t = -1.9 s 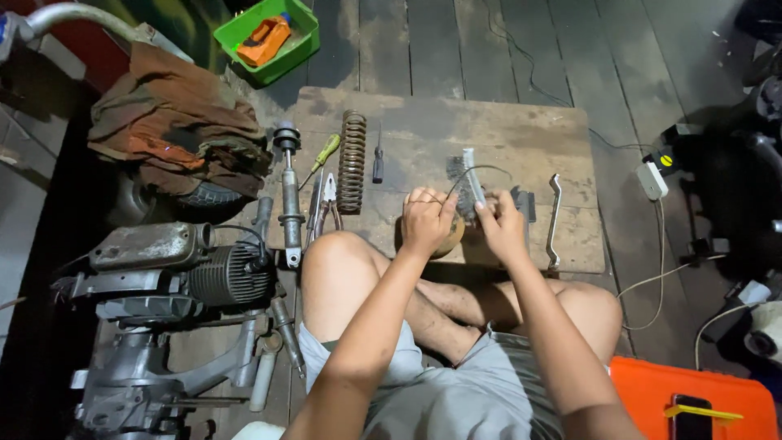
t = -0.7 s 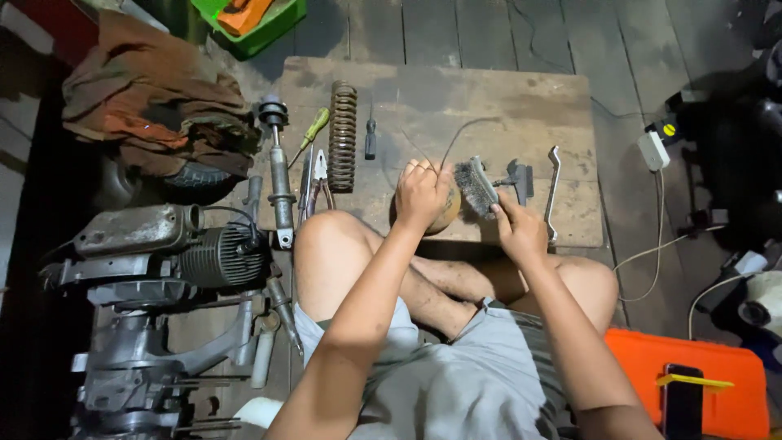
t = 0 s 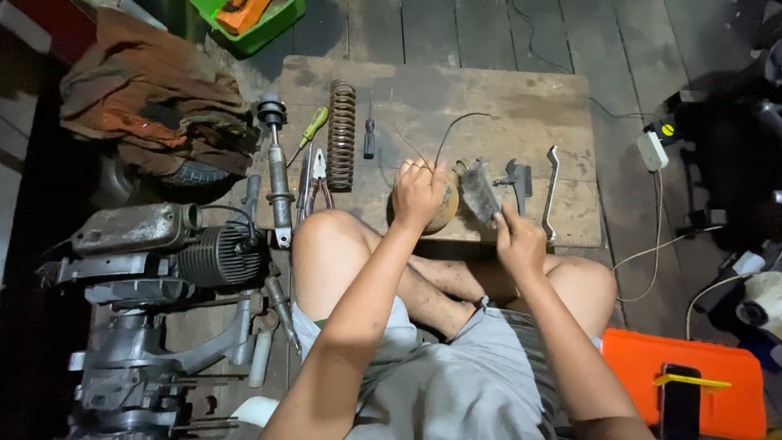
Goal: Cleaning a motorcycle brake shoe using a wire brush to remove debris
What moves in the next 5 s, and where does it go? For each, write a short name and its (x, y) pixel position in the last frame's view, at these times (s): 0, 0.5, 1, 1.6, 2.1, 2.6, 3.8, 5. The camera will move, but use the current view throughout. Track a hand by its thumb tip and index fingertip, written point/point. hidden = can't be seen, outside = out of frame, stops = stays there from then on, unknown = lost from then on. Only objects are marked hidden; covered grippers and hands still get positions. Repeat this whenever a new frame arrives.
wire brush with red handle: (487, 202) (481, 197) (477, 176) (468, 168) (482, 185) (507, 183) (473, 177) (467, 170)
right hand: (497, 219)/(501, 205) (489, 217)/(492, 197) (481, 198)/(482, 181) (478, 188)/(478, 169) (494, 203)/(495, 188) (495, 193)/(501, 190) (482, 199)/(487, 181) (475, 193)/(483, 200)

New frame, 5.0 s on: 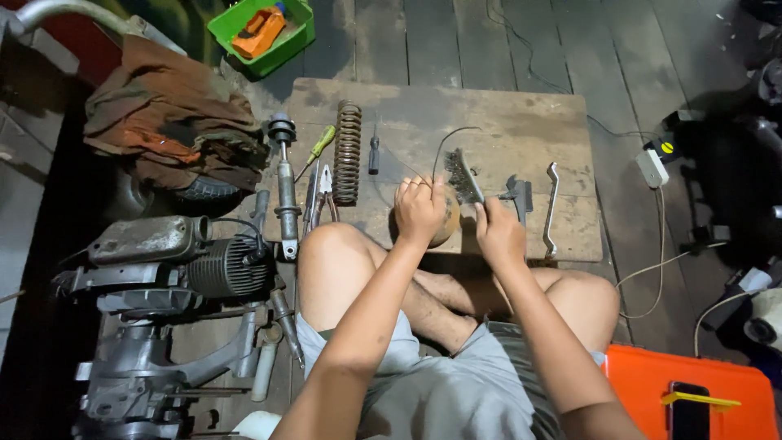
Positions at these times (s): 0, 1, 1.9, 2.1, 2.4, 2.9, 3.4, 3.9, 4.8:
wire brush with red handle: (469, 185) (477, 199) (475, 200) stops
left hand: (444, 178)/(434, 192) (445, 179)/(434, 191) (446, 180)/(435, 192) (443, 178)/(433, 191) (441, 178)/(431, 193) (442, 178)/(433, 192) (443, 177)/(430, 187) (442, 179)/(431, 190) (437, 190)/(426, 205)
right hand: (477, 207)/(485, 213) (484, 221)/(492, 226) (490, 239)/(487, 207) (487, 237)/(482, 203) (487, 235)/(481, 202) (492, 241)/(484, 207) (490, 241)/(483, 209) (494, 247)/(483, 211) (502, 227)/(480, 202)

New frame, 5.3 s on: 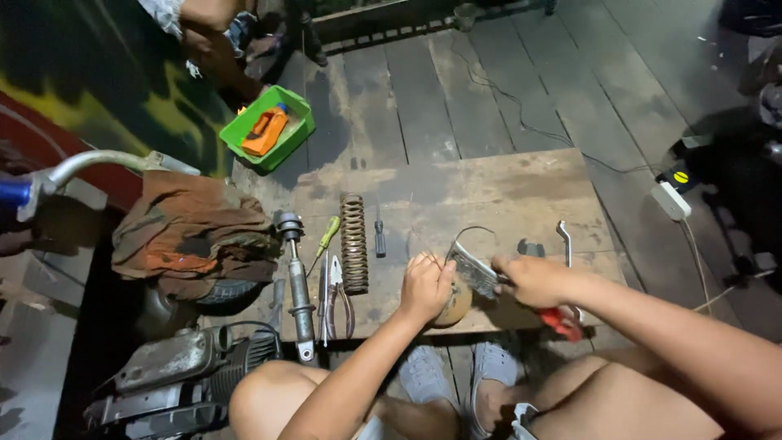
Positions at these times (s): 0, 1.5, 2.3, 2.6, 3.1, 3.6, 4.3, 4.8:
wire brush with red handle: (486, 276) (491, 302) (484, 292) (490, 302) (484, 295) (475, 284) stops
right hand: (502, 289)/(502, 278) (504, 317)/(513, 330) (496, 311)/(494, 292) (512, 323)/(504, 302) (506, 326)/(494, 296) (499, 317)/(484, 287) (502, 321)/(488, 295) (498, 312)/(484, 285)

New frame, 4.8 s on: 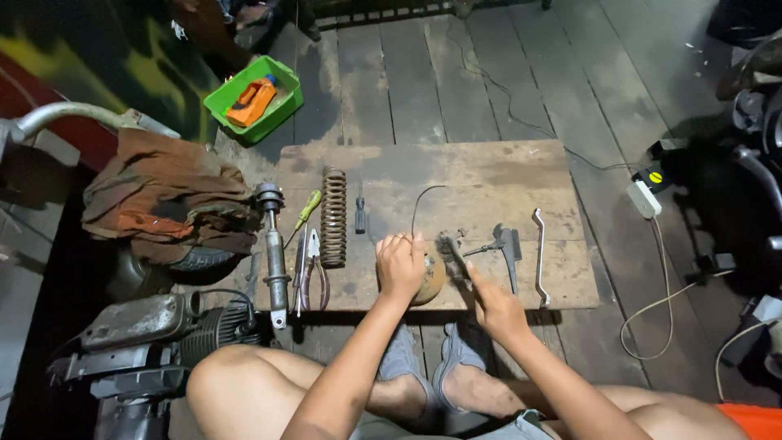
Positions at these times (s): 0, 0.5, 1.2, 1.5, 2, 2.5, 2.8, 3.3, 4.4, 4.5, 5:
wire brush with red handle: (457, 263) (452, 257) (455, 259) (471, 278) (463, 273) (463, 272) (464, 264) (466, 279) (468, 268) (468, 275) (455, 252)
right hand: (479, 293)/(465, 266) (473, 283)/(461, 257) (476, 287)/(466, 260) (497, 305)/(482, 278) (490, 304)/(475, 278) (481, 298)/(470, 273) (483, 292)/(474, 268) (490, 306)/(476, 278) (491, 318)/(479, 280) (492, 323)/(484, 285) (475, 289)/(462, 254)

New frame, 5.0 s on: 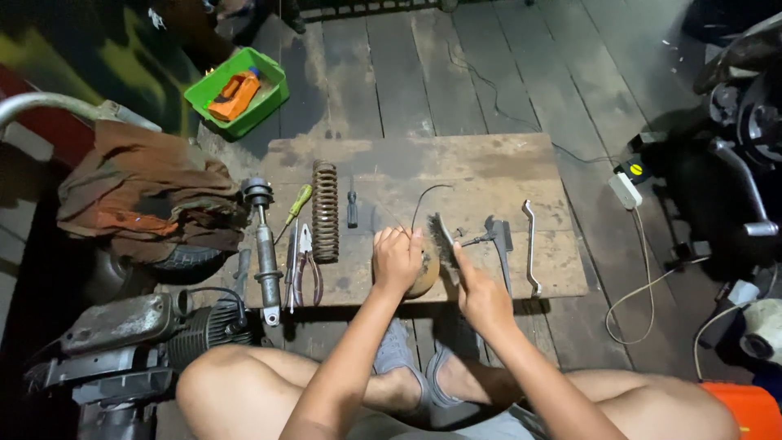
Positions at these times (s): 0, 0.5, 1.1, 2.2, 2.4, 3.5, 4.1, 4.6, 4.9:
wire brush with red handle: (446, 246) (452, 258) (490, 256) (483, 218) (478, 218) (475, 200) (479, 248) (476, 249) (493, 257)
round rusty metal part with wires: (412, 268) (412, 267) (415, 267) (412, 266) (414, 262) (403, 243) (430, 264) stops
left hand: (423, 231)/(414, 247) (417, 229)/(410, 248) (419, 231)/(413, 251) (410, 231)/(417, 251) (407, 232)/(415, 251) (397, 241)/(395, 210) (457, 284)/(455, 261) (462, 272)/(464, 253) (464, 272)/(465, 253)
right hand: (466, 282)/(454, 248) (471, 299)/(463, 265) (469, 278)/(498, 241) (460, 216)/(471, 222) (453, 218)/(463, 222) (453, 212)/(464, 204) (473, 269)/(482, 245) (488, 273)/(484, 249) (503, 282)/(500, 258)

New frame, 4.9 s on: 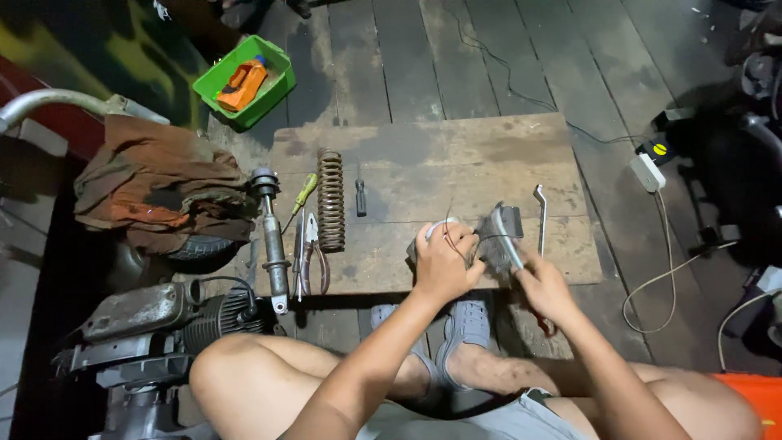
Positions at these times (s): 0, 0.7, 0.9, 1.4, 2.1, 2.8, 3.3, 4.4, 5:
wire brush with red handle: (507, 244) (512, 234) (505, 233) (515, 225) (503, 225) (494, 226) (504, 227) (512, 254) (502, 254)
round rusty metal part with wires: (441, 251) (442, 237) stops
left hand: (476, 260)/(477, 240) (473, 230)/(466, 223) stops
right hand: (517, 270)/(515, 244) (516, 258)/(513, 233) (513, 252)/(512, 232) (517, 248)/(521, 220) (505, 250)/(511, 220) (501, 250)/(499, 220) (515, 252)/(512, 224) (533, 278)/(521, 252) (514, 285)/(510, 255)

